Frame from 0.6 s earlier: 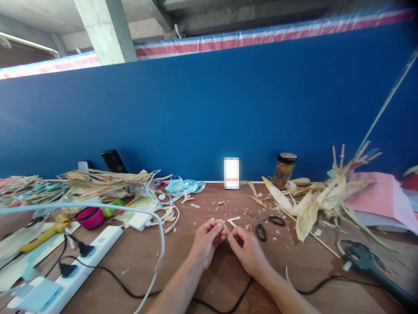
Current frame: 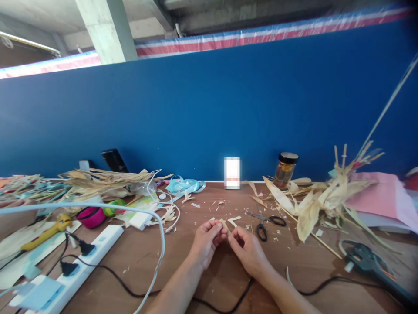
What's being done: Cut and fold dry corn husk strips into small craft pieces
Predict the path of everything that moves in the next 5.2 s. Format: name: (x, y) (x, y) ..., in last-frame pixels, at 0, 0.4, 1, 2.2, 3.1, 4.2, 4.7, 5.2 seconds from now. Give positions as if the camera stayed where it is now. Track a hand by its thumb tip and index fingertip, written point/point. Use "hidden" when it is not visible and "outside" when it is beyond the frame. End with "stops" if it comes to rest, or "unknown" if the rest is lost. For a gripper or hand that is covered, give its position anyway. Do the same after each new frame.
small corn husk strip: (225, 226) (222, 226) (229, 239) (230, 247) (232, 247) (231, 239) (228, 238) (221, 230)
small corn husk strip: (226, 228) (224, 229) (231, 240) (232, 247) (234, 247) (234, 240) (230, 238) (232, 236)
left hand: (222, 224)/(223, 226) (218, 222)/(218, 223) (229, 230)/(227, 233) (231, 234)/(229, 238) (231, 233)/(229, 239) (229, 230)/(229, 233) (228, 228)/(227, 233) (221, 223)/(219, 226)
right hand: (230, 236)/(232, 244) (229, 238)/(232, 245) (235, 228)/(229, 230) (233, 234)/(234, 238) (233, 234)/(234, 239) (233, 231)/(235, 234) (233, 231)/(234, 235) (236, 228)/(236, 231)

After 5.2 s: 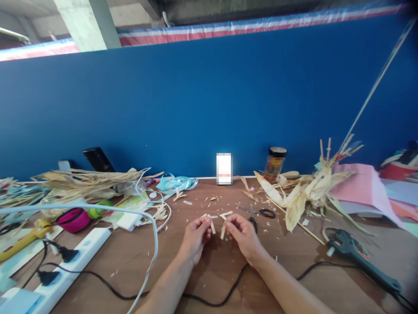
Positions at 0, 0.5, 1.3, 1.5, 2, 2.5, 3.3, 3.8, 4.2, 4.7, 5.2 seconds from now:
small corn husk strip: (212, 226) (214, 224) (222, 234) (223, 236) (223, 225) (220, 222) (216, 225) (218, 224) (216, 225) stops
small corn husk strip: (223, 231) (226, 230) (224, 236) (224, 237) (224, 225) (221, 222) (217, 225) (219, 225) (218, 226) stops
left hand: (212, 219)/(211, 222) (216, 222)/(215, 223) (224, 231)/(222, 221) (227, 236)/(224, 222) (219, 226)/(216, 219) (216, 223)/(215, 216) (218, 226)/(216, 219) (216, 223)/(215, 224) (214, 220)/(213, 223) stops
right hand: (227, 223)/(227, 226) (229, 223)/(228, 225) (227, 225)/(224, 220) (227, 225)/(225, 223) (231, 219)/(228, 214) (228, 224)/(225, 225) (224, 228)/(222, 232) (224, 228)/(223, 233) (224, 232)/(222, 237) (244, 217)/(243, 213) (254, 222)/(259, 217)

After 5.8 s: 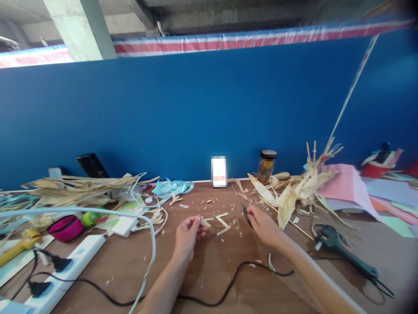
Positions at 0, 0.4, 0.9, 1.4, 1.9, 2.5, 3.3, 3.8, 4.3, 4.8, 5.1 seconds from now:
black-handled scissors: (248, 215) (239, 218) (232, 232) (226, 242) stops
small corn husk strip: (204, 223) (199, 220) (198, 215) (203, 219) (203, 220) stops
small corn husk strip: (206, 224) (200, 220) (200, 215) (204, 220) stops
left hand: (201, 217)/(201, 219) (201, 218)/(198, 216) (196, 215)/(195, 212) (201, 217)/(200, 217) (203, 219)/(204, 214) (205, 220)/(206, 216) (206, 219)/(206, 218) stops
right hand: (249, 215)/(247, 216) (235, 222)/(234, 212) (229, 241)/(225, 233) (227, 253)/(222, 244) stops

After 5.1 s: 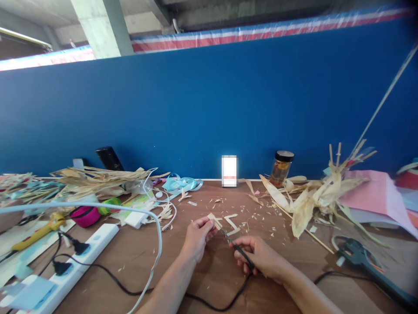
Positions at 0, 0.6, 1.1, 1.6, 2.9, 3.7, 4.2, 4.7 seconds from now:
black-handled scissors: (236, 247) (236, 249) (260, 222) (260, 225) (274, 224) stops
small corn husk strip: (214, 222) (213, 220) (217, 224) (218, 223) (225, 227) (225, 227) (237, 239) (250, 224)
small corn husk strip: (216, 222) (214, 220) (218, 224) (220, 223) (255, 213) (243, 218) stops
left hand: (216, 220)/(215, 221) (213, 219)/(212, 219) (217, 221)/(216, 220) (222, 226)/(221, 223) (228, 232)/(228, 222) (228, 231)/(230, 230) (239, 245)/(237, 236) (221, 228)/(224, 227)
right hand: (236, 255)/(230, 247) (237, 260)/(231, 247) (264, 229)/(263, 213) (267, 233)/(264, 226) (255, 222)/(253, 227) (254, 222)/(250, 218) (240, 238)/(241, 242) (257, 219)/(256, 221)

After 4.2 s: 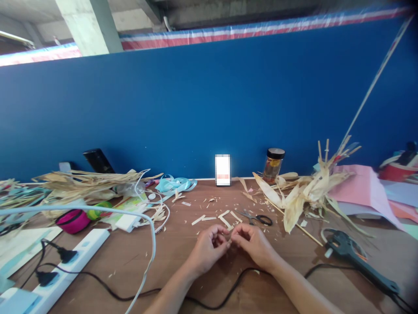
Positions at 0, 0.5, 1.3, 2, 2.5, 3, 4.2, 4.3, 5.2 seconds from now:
small corn husk strip: (230, 237) (243, 222) (241, 223) (241, 225) (240, 225) (240, 226) (235, 229) (234, 230) (233, 239)
small corn husk strip: (224, 214) (224, 214) (222, 215) (197, 211) (198, 213) (198, 215) (232, 229) stops
small corn husk strip: (199, 220) (199, 220) (199, 220) (199, 220) (199, 219) (201, 221) (233, 230) stops
left hand: (231, 243)/(229, 234) (214, 228)/(217, 226) (216, 217)/(219, 218) (195, 215)/(196, 217) (196, 223)/(196, 220) (195, 218)/(195, 219) (234, 234)/(236, 235) (234, 234)/(234, 235) (232, 234)/(233, 238)
right hand: (232, 236)/(233, 240) (248, 216)/(248, 218) (247, 218)/(247, 219) (246, 219)/(246, 221) (245, 220)/(245, 222) (245, 220)/(244, 221) (240, 226)/(238, 224) (240, 227)/(239, 224) (237, 230)/(235, 233)

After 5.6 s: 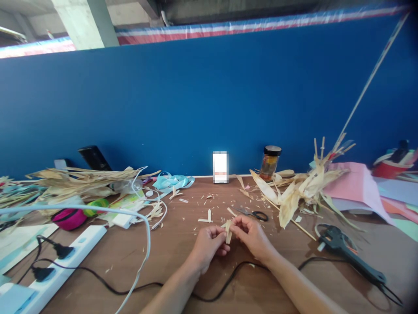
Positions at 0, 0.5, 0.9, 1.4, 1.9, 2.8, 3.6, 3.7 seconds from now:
left hand: (229, 232)/(229, 235) (230, 232)/(231, 238) (228, 230)/(228, 235) (229, 230)/(229, 238) (231, 233)/(233, 239) stops

